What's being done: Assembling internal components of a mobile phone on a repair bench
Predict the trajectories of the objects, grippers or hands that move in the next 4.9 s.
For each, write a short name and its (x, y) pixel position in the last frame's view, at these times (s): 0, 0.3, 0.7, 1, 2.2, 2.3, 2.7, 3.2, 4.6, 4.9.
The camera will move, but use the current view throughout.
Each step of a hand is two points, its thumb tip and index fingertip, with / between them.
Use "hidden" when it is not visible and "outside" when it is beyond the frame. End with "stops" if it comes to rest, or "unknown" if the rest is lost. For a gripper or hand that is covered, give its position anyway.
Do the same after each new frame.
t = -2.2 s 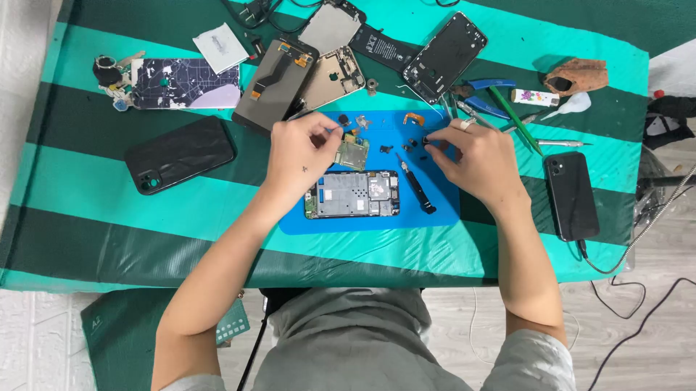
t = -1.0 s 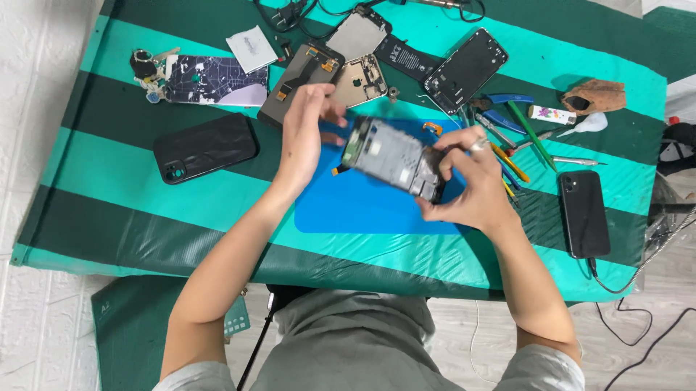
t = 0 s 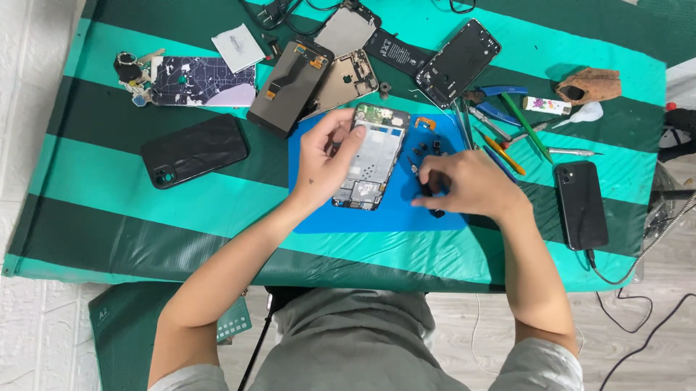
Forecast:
opened phone chassis with silver plate: (372, 159) (372, 161) (375, 166) (368, 201) stops
black precision screwdriver: (431, 195) (436, 187) (474, 156) (488, 150) (419, 157) (419, 156) (420, 157) (416, 163) (409, 164) (407, 164)
left hand: (361, 130)/(367, 119) (362, 130)/(369, 122) (364, 137)/(375, 127) (390, 192)/(399, 153) (388, 222)/(388, 175) stops
right hand: (417, 199)/(425, 183) (437, 197)/(428, 186) (470, 159)/(467, 151) (476, 157)/(481, 143) (400, 166)/(423, 144) (401, 166)/(426, 145) (399, 165)/(423, 145) (394, 167)/(418, 149) (400, 170)/(402, 152) (397, 169)/(401, 150)

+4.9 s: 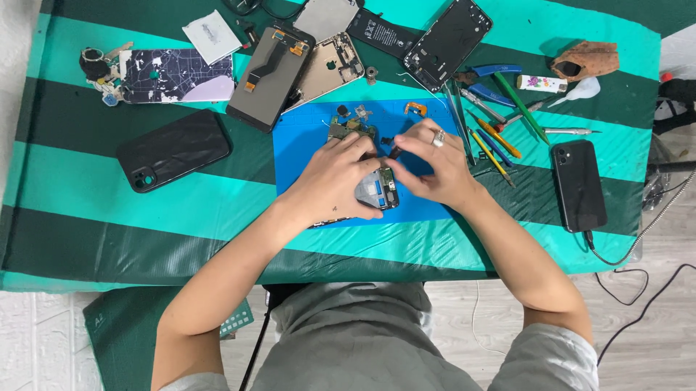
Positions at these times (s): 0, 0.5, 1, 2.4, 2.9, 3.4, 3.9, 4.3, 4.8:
black precision screwdriver: (397, 153) (397, 155) (395, 156) (402, 155) (412, 147) (414, 147) (416, 143) (423, 140) (421, 141)
left hand: (381, 213)/(378, 166) (380, 214)/(381, 166) (380, 215)/(377, 167) (379, 215)/(379, 163) (383, 218)/(377, 168) (382, 196)/(377, 166) (382, 196)/(380, 165) (384, 172)/(383, 162) (387, 162)/(382, 170)
right hand: (387, 160)/(390, 140) (389, 162)/(392, 140) (387, 163)/(386, 142) (391, 160)/(374, 133) (399, 145)/(386, 120) (398, 144)/(388, 120) (400, 141)/(392, 117) (408, 137)/(401, 113) (408, 137)/(403, 113)

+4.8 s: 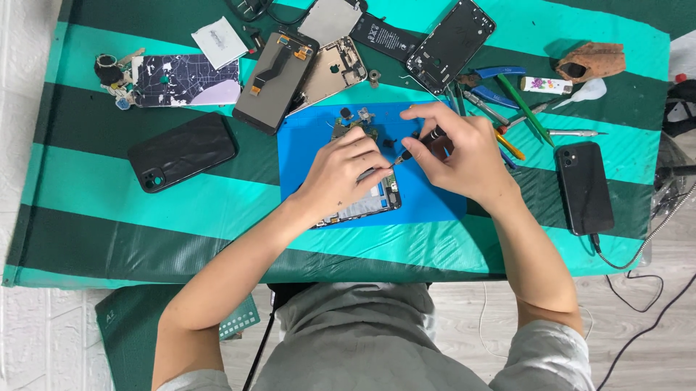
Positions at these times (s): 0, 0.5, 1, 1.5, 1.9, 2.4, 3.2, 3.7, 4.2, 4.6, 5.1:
opened phone chassis with silver plate: (356, 202) (354, 193) (354, 193) (354, 193) (354, 193) (354, 193) (354, 193) (354, 193) (369, 181) (373, 172) (371, 172)
black precision screwdriver: (422, 142) (513, 93) (528, 77) (517, 83) (513, 95) (505, 92) (466, 95) (481, 111) (490, 130) (461, 142) (435, 140)
small orange flex cable: (420, 108) (420, 108) (420, 108) (420, 108) (420, 108) (420, 108) (417, 105) (431, 132) (448, 165) (448, 165) hidden
left hand: (389, 164)/(384, 171) (292, 81)/(291, 86) (305, 99)/(296, 104) (309, 85)/(318, 88) (362, 96)/(362, 99) (409, 102)/(402, 106) (406, 106)/(403, 110) (394, 108)/(394, 111) (383, 203)/(400, 146) (396, 192)/(402, 142) (397, 191)/(398, 150)
right hand: (409, 139)/(404, 115) (493, 80)/(507, 65) (512, 68)/(532, 78) (507, 76)/(515, 66) (507, 88)/(500, 76) (499, 79)/(486, 70) (425, 115)/(424, 112) (446, 117)/(447, 115) (475, 133)/(452, 125) (435, 155)/(445, 142) (418, 140)/(429, 122)

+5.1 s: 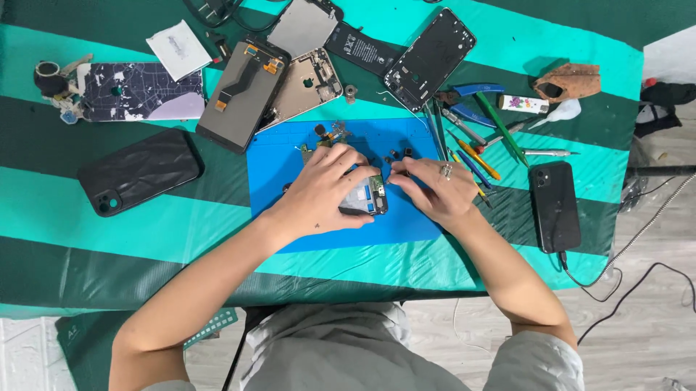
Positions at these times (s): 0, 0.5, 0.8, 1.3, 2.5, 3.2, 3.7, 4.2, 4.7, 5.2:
black precision screwdriver: (411, 174) (407, 179) (406, 180) (406, 170) (398, 186) (399, 188) (400, 183) stops
right hand: (394, 172)/(405, 156) (389, 179)/(400, 165) (388, 179)/(399, 165) (395, 172)/(412, 157) (382, 188)/(385, 185) (387, 174)/(387, 180) (385, 177)/(388, 171) (384, 186)/(387, 170) (385, 183)/(387, 169) (388, 184)/(386, 164)

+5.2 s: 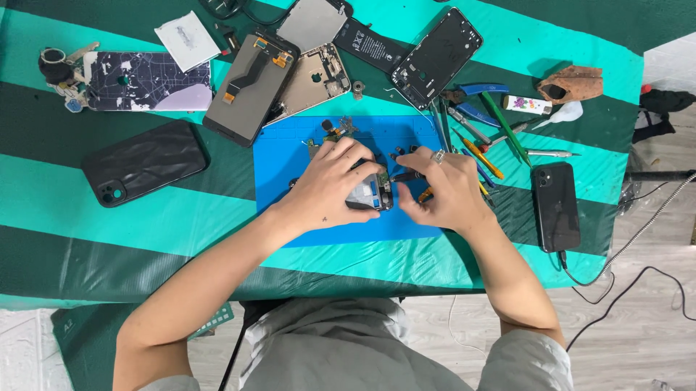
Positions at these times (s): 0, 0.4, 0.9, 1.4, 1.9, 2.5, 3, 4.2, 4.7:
black precision screwdriver: (410, 176) (412, 177) (409, 175) (415, 175) (422, 167) (436, 133) (435, 131) (433, 131) (448, 126)
left hand: (378, 212)/(375, 175) (379, 212)/(374, 176) (379, 211)/(375, 173) (379, 211)/(375, 174) (378, 211)/(378, 174) (375, 215)/(386, 130) (375, 218)/(394, 114) stops
right hand: (396, 179)/(395, 159) (400, 170)/(397, 157) (396, 183)/(393, 155) (398, 176)/(401, 156) (408, 162)/(409, 145) (427, 133)/(442, 128) (424, 131)/(438, 125) (421, 131)/(433, 125) (436, 127)/(450, 119)

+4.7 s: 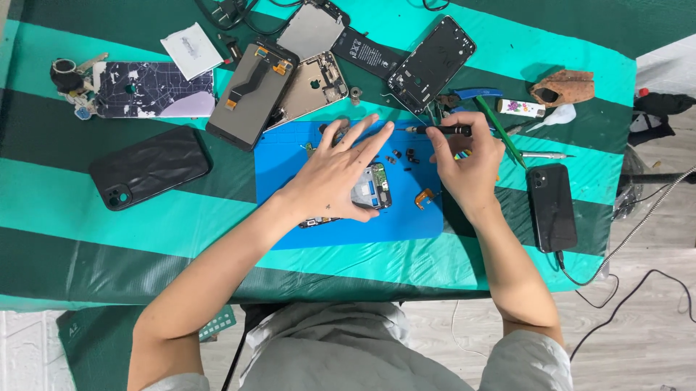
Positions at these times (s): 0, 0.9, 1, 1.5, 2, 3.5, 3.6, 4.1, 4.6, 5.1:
black precision screwdriver: (442, 129) (419, 181) (418, 181) (417, 183) (416, 182) (403, 185) (401, 185) (409, 182) (405, 187) (401, 192)
left hand: (374, 217)/(393, 121) (376, 210)/(389, 140) stops
right hand: (430, 130)/(444, 122) (409, 169)/(399, 166) (406, 169)/(397, 169) (402, 171)/(393, 174) (400, 174)/(394, 173) (398, 188)/(391, 181) (387, 187)/(390, 176) (394, 185)/(406, 177) (393, 190)/(400, 183) (398, 191)/(391, 190)

